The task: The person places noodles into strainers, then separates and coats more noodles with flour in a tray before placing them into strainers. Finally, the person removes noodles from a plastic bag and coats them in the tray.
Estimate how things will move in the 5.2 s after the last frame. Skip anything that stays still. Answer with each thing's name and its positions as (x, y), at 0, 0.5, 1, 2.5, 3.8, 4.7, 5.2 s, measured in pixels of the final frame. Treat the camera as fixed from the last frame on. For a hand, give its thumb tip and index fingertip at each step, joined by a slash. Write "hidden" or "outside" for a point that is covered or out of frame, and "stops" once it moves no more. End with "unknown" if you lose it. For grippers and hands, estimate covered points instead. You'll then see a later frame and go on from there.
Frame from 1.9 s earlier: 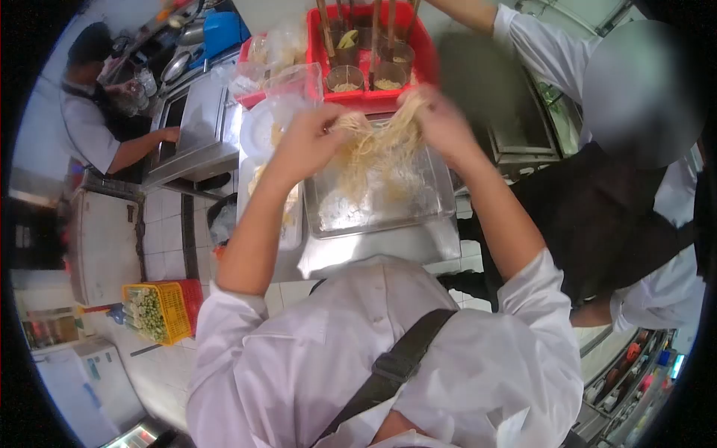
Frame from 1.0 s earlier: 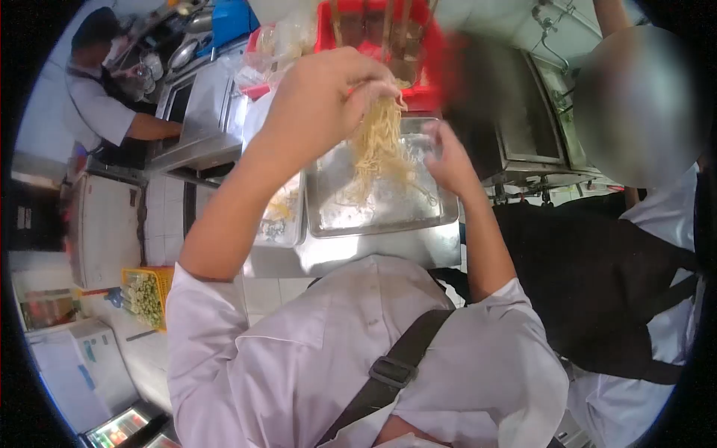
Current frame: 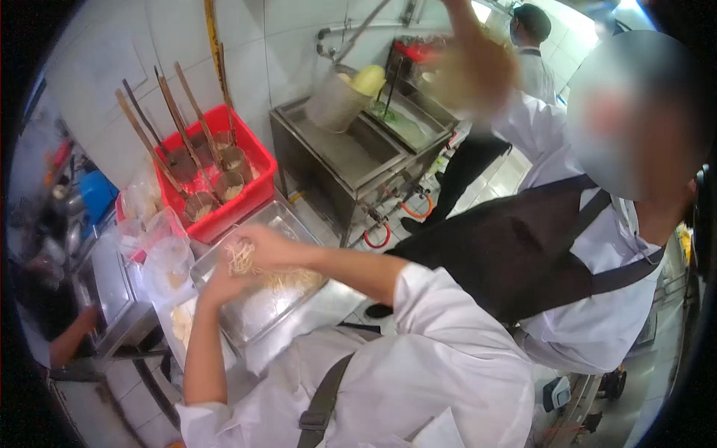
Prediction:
bunch of yellow noodles: (244, 261) (233, 254) (235, 270) (253, 280) (262, 282) stops
left hand: (245, 264)/(242, 247) (225, 263)/(219, 250) (226, 275)/(224, 266) (245, 292)/(242, 284) (275, 285)/(239, 271) (268, 276)/(256, 268) (258, 277)/(247, 269)
right hand: (244, 247)/(238, 240) (244, 238)/(246, 225) (254, 266)/(249, 257) (246, 249)/(227, 240) (342, 73)/(341, 70) (343, 303)/(345, 302) (418, 356)/(418, 352)

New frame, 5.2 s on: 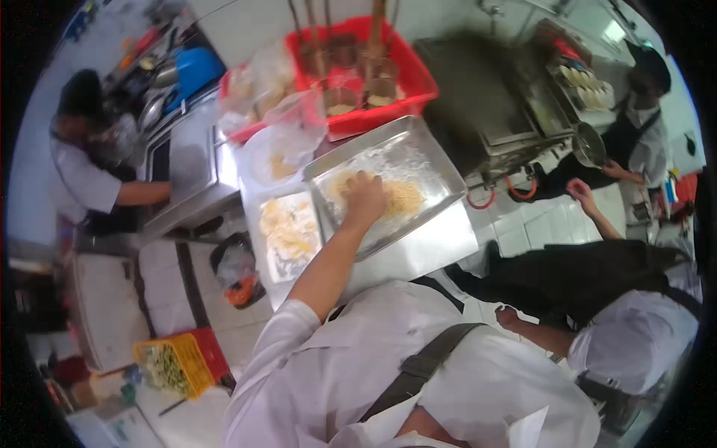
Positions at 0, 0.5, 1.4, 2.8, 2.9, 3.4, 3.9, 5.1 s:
bunch of yellow noodles: (383, 196) (379, 181) (395, 158) (491, 168) (429, 148) (404, 178) (397, 156) (377, 206)
left hand: (384, 190)/(373, 179) (350, 142)/(336, 138) (371, 164)/(374, 154) outside outside (380, 178)/(378, 162) (389, 89)/(380, 84) (358, 174)/(355, 169)
right hand: (490, 323)/(490, 319) (400, 182)/(398, 175) (412, 149)/(413, 137) (402, 158)/(391, 142) (379, 144)/(370, 128) (405, 145)/(398, 121) (418, 174)/(414, 169) (386, 223)/(369, 204)

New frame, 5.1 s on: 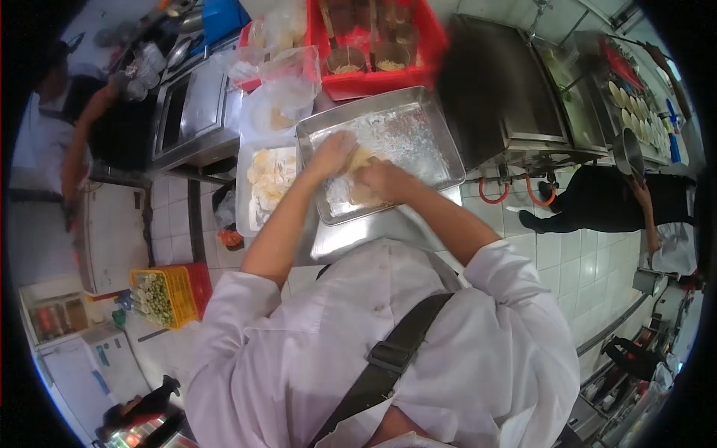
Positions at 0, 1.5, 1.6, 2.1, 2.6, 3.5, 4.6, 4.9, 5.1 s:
bunch of yellow noodles: (363, 174) (391, 143) (408, 129) (380, 46) (361, 1) outside hidden hidden hidden
clear plastic noodle bag: hidden (245, 61) (245, 61) (245, 61) (245, 61) (245, 61) (204, 18) (197, 36) (286, 74)
left hand: (349, 137)/(349, 132) (389, 134)/(388, 119) (380, 109)/(376, 96) (382, 183)/(366, 157) (382, 191)/(368, 159) (383, 198)/(366, 160) (194, 4)/(205, 5) (187, 10)/outside (168, 69)/(173, 50)
right hand: (371, 194)/(359, 170) (387, 118)/(368, 130) (392, 120)/(385, 125) outside outside (416, 27)/(414, 26) (338, 140)/(336, 135) (254, 44)/(252, 47) (289, 119)/(317, 80)

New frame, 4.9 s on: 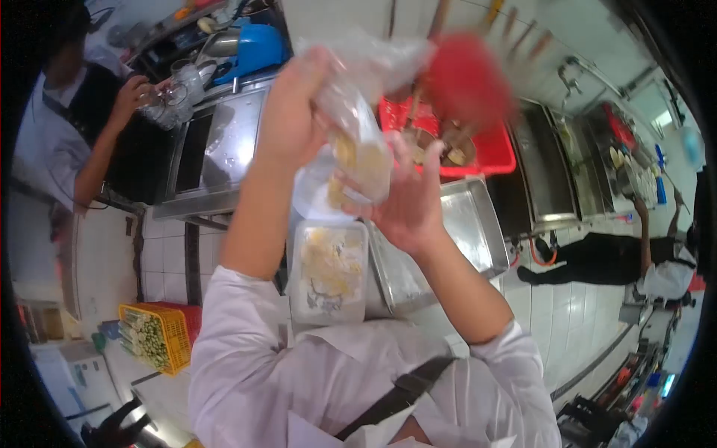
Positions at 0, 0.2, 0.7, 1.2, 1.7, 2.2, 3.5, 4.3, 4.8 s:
clear plastic noodle bag: (356, 118) (399, 173) (473, 266) (490, 263) (518, 239) (485, 236) (453, 246) (339, 163) (337, 180)
clump of yellow noodles: hidden hidden hidden hidden hidden hidden hidden (468, 278) (447, 261)
bundle of yellow noodle strands: hidden hidden hidden hidden hidden hidden hidden (494, 255) (477, 243)
left hand: (321, 53)/(341, 43) (301, 154)/(292, 112) (477, 222)/(480, 213) (484, 200)/(485, 199) (544, 193)/(538, 192) (498, 235)/(497, 209) (444, 219)/(449, 215) (342, 187)/(315, 177) (367, 237)/(366, 228)
right hand: (416, 153)/(378, 136) (413, 235)/(428, 187) (504, 261)/(508, 237) (535, 248)/(532, 242) (529, 238)/(529, 233) (484, 235)/(479, 220) (463, 296)/(449, 275) (496, 259)/(492, 242) (444, 276)/(447, 246)

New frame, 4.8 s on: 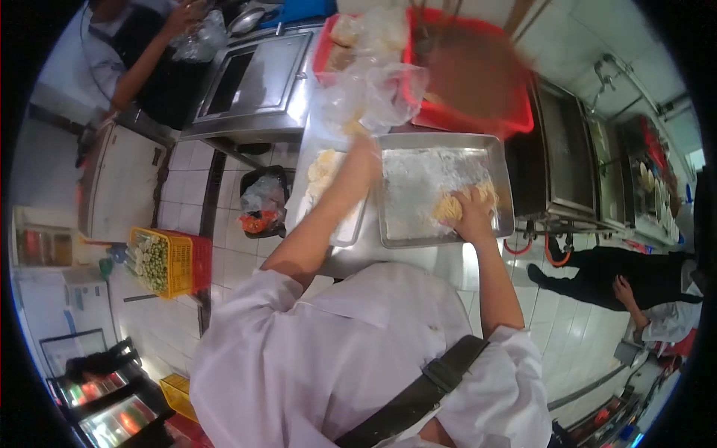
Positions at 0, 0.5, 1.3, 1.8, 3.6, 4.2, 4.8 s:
clear plastic noodle bag: (353, 103) (184, 132) (263, 188) (263, 188) (263, 188) (263, 188) hidden
clump of yellow noodles: (450, 208) (442, 208) (419, 184) (430, 202) (419, 205) (405, 159) (405, 159)
bundle of yellow noodle strands: (484, 196) (478, 194) (467, 190) (472, 201) (469, 182) (470, 194) (439, 179)
left hand: (371, 158)/(372, 150) (179, 147)/(170, 141) (236, 168)/(234, 164) (429, 189)/(439, 176) (419, 204)/(430, 188) (466, 180)/(473, 164) (427, 182)/(441, 154)
right hand: (445, 223)/(453, 193) (441, 219)/(449, 189) (459, 186)/(478, 169) (476, 201)/(484, 182) outside (475, 190)/(480, 180) (488, 192)/(496, 175)

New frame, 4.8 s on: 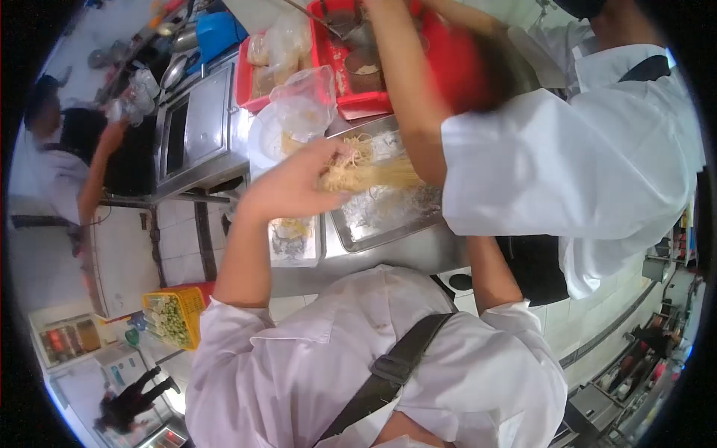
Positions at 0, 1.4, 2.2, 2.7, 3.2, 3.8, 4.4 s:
bundle of yellow noodle strands: (370, 175) (422, 176) (406, 195) (381, 146) (426, 121) (411, 113) (444, 191)
left hand: (344, 189)/(351, 154) (387, 195)/(388, 177) (383, 245)/(381, 244) (343, 110)/(378, 88) (413, 187)/(417, 164) (409, 100)/(432, 72) (461, 118)/(452, 124)
right hand: (437, 165)/(442, 144) (458, 157)/(438, 127) (427, 246)/(425, 236) (415, 193)/(408, 174) (474, 84)/(459, 66) (442, 167)/(438, 158) (433, 177)/(432, 165)

